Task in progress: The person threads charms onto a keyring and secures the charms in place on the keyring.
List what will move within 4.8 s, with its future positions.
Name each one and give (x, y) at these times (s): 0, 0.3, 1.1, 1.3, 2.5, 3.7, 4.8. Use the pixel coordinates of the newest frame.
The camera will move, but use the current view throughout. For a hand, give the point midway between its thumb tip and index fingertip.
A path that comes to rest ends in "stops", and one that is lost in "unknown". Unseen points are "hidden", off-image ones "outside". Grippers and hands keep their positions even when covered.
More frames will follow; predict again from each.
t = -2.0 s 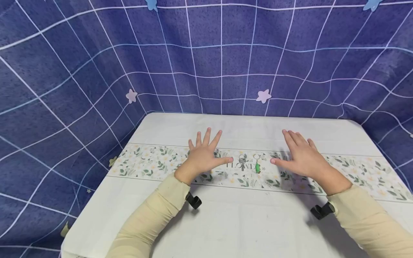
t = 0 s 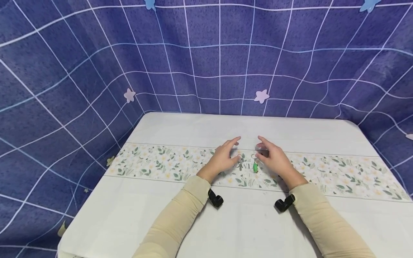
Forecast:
keyring with green charm: (256, 165) (256, 165) (255, 164) (255, 164) (256, 163) (254, 163) (250, 156)
small metal charm: (241, 164) (241, 164) (240, 164) (240, 164) (237, 160) (241, 159) (242, 155)

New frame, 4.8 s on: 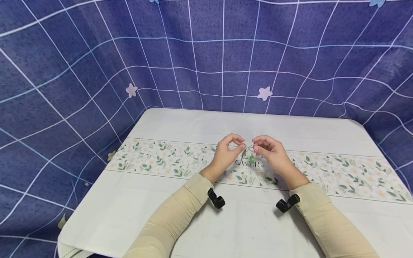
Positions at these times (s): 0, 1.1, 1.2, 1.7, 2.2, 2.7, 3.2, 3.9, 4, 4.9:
right hand: (250, 144) (248, 144) (247, 144) (246, 146) (245, 146) (244, 147) (244, 147) (244, 147) stops

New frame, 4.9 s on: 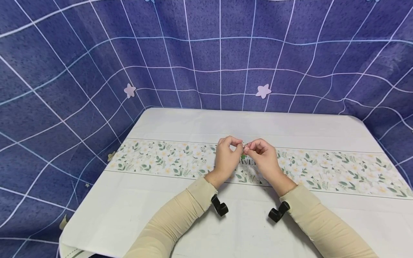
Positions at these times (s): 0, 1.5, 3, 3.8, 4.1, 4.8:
left hand: (237, 143) (243, 143) (244, 147) (245, 150) (245, 150) (240, 146)

